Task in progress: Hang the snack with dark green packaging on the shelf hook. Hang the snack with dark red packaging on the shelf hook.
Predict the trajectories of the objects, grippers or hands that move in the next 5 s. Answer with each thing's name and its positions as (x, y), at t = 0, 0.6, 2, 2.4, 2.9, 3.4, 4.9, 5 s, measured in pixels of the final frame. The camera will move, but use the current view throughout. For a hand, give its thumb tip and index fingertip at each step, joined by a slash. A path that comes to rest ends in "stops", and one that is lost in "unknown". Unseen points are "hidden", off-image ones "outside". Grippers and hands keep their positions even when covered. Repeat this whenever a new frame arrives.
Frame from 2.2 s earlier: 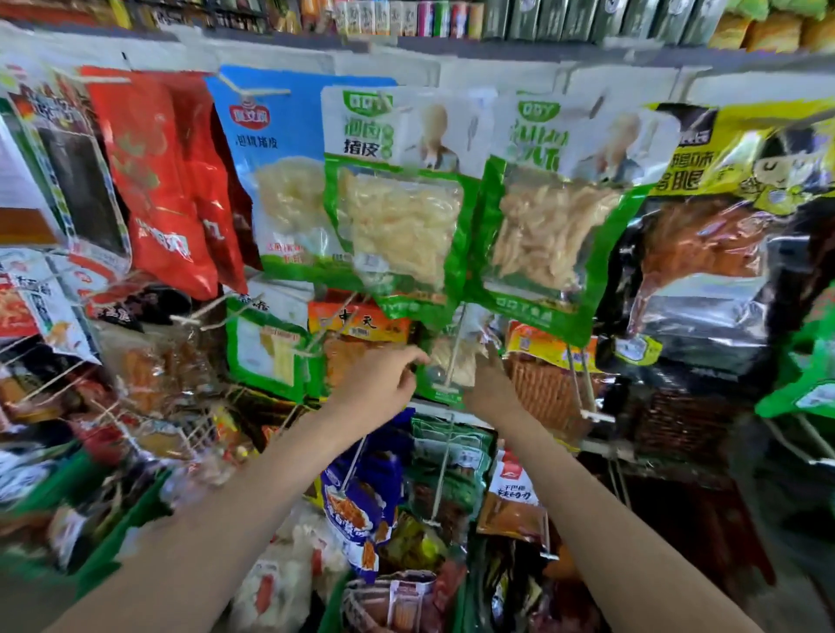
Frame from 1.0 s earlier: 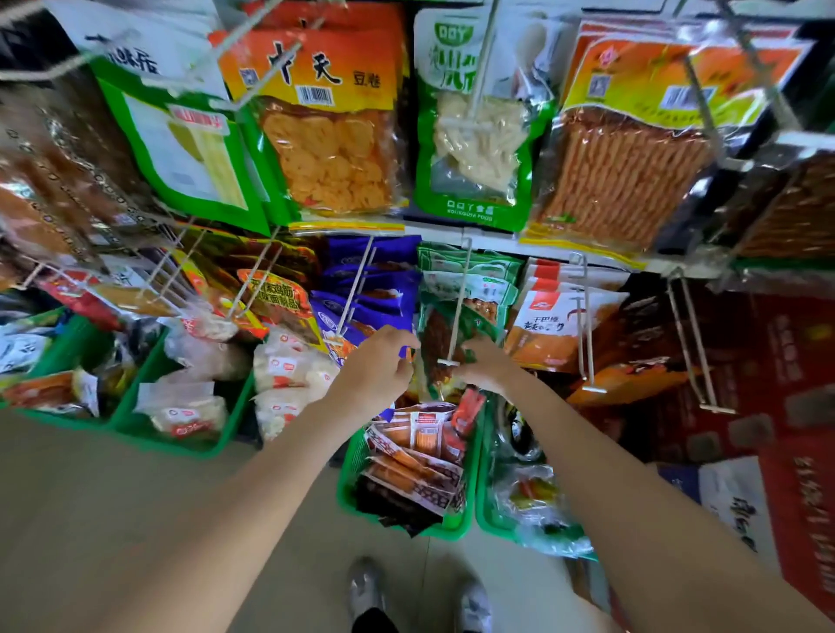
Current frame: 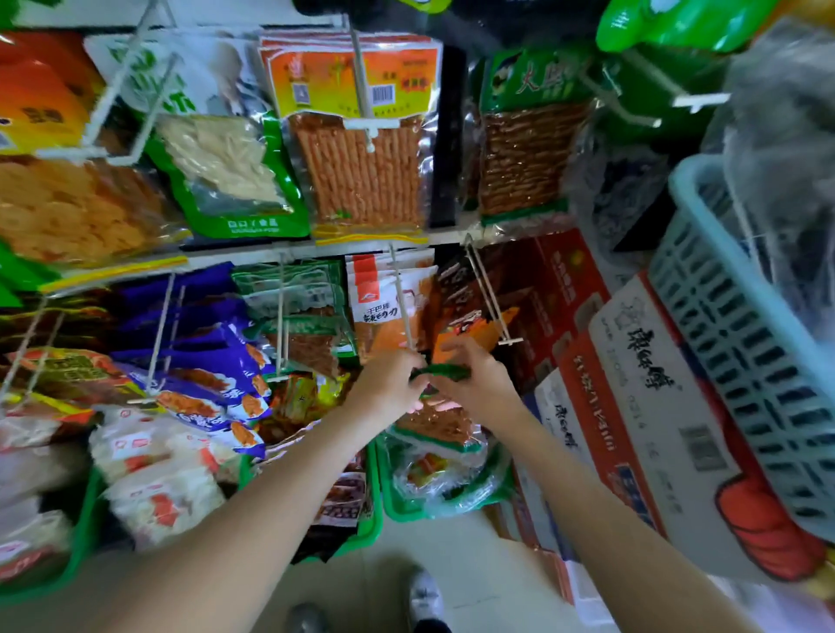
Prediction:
dark green packet of brown snack sticks: (437, 410) (576, 249) (531, 172) (531, 172) (531, 172) (531, 172) hidden hidden
dark green packet of brown snack sticks: (308, 339) (308, 339) (308, 339) (292, 340) (364, 415) (530, 270) (535, 198) (535, 198)
left hand: (427, 372)/(424, 387) (602, 165)/(599, 163) (342, 303)/(349, 266) (203, 359)/(215, 330) (318, 350)/(322, 352) (585, 177)/(600, 179) (362, 280)/(340, 232) (326, 312)/(317, 279)
right hand: (429, 376)/(438, 356) (630, 172)/(622, 173) (401, 287)/(389, 251) (309, 333)/(302, 312) (337, 353)/(339, 352) (653, 174)/(666, 134) (406, 253)/(391, 213) (366, 276)/(353, 250)

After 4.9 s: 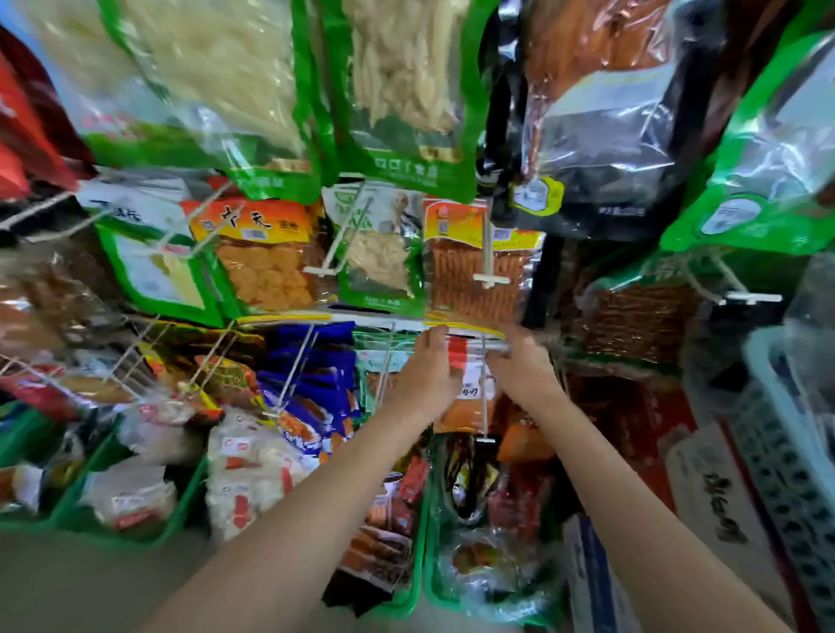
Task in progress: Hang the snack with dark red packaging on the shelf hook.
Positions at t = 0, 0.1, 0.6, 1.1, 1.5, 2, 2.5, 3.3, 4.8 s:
left hand: (454, 366)/(445, 325) (421, 385)/(420, 357) (234, 431)/(250, 420) outside outside outside outside outside outside
right hand: (493, 353)/(487, 320) (458, 364)/(452, 340) (285, 399)/(278, 399) outside outside outside outside outside outside

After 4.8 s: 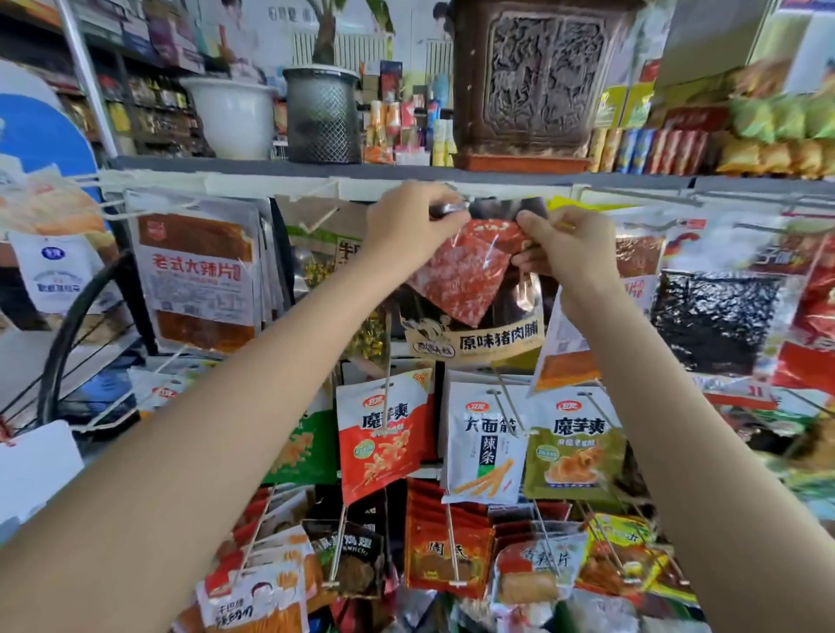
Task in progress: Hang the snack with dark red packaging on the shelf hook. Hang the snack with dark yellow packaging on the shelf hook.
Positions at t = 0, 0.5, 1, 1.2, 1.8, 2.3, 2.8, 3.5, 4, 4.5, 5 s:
black and dark red pork jerky pouch: (472, 281) (466, 276) (467, 281) (462, 286) (441, 266) (467, 274) stops
clear packet of dark yellow spicy tofu sheet: (611, 307) (611, 307) (611, 307) (611, 307) (611, 307) (628, 318) (289, 325) (153, 312) (199, 310) (205, 276) (205, 276)
green and white bamboo shoot packet: hidden hidden hidden hidden hidden hidden (547, 287) (547, 287) (547, 287) (547, 287) (609, 295)
left hand: (470, 209)/(463, 194) (476, 195)/(462, 204) (478, 209)/(462, 213) (449, 221)/(449, 221) (488, 321)/(504, 291) (636, 251)/(619, 285) (175, 261)/(192, 255) (18, 252)/(32, 267) (102, 270)/(65, 221) (315, 293)/(330, 255) (588, 255)/(558, 246)
right hand: (523, 214)/(538, 232) (516, 208)/(535, 229) (520, 216)/(528, 233) (514, 227)/(520, 244) (552, 294)/(524, 294) (690, 264)/(708, 223) (301, 183)/(313, 187) (117, 191)/(114, 203) (187, 203)/(183, 207) (322, 227)/(306, 236) (714, 271)/(683, 284)

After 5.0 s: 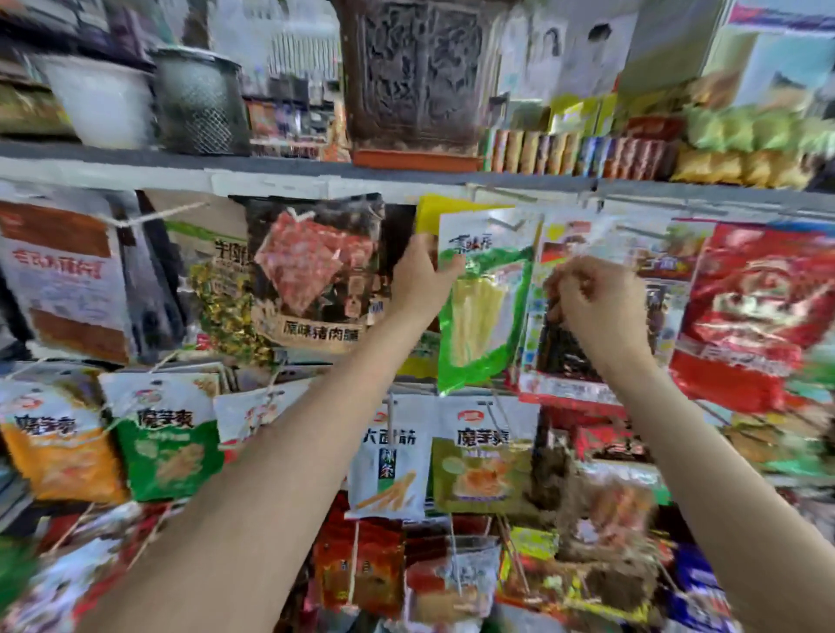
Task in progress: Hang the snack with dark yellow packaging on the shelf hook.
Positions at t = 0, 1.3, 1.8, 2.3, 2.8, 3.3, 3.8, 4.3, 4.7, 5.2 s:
green and white bamboo shoot packet: (483, 300) outside outside outside outside (763, 495) (733, 484) (723, 503) (701, 444) (701, 444)
left hand: (460, 257)/(437, 247) outside/(829, 316) outside outside outside/(828, 493) (795, 444)/(770, 441) (760, 434)/(750, 437) (742, 437)/(729, 423) (749, 407)/(740, 373) (658, 366)/(622, 322)
right hand: (567, 276)/(546, 289) outside outside outside outside (803, 443)/(790, 442) (775, 438)/(762, 435) (759, 435)/(744, 436) outside (679, 332)/(655, 302)

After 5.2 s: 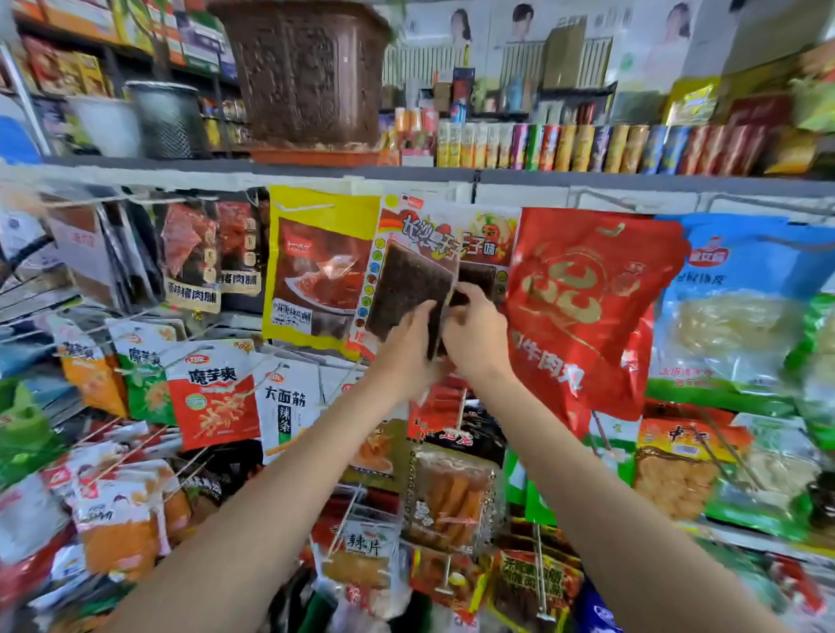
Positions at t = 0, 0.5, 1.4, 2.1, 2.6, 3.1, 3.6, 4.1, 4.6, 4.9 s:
left hand: (449, 351)/(433, 305) (422, 342)/(442, 343) (192, 323)/(220, 307) (221, 278)/(240, 234) (207, 395)/(227, 374) (204, 413)/(219, 391) (226, 428)/(250, 414) (215, 442)/(245, 417) (165, 524)/(197, 496) (122, 528)/(150, 502)
right hand: (454, 315)/(454, 287) (444, 326)/(443, 288) (263, 310)/(257, 292) (244, 298)/(241, 280) (295, 414)/(297, 401) (273, 407)/(283, 384) (325, 409)/(324, 407) (303, 439)/(303, 438) (232, 510)/(242, 516) (201, 508)/(208, 507)

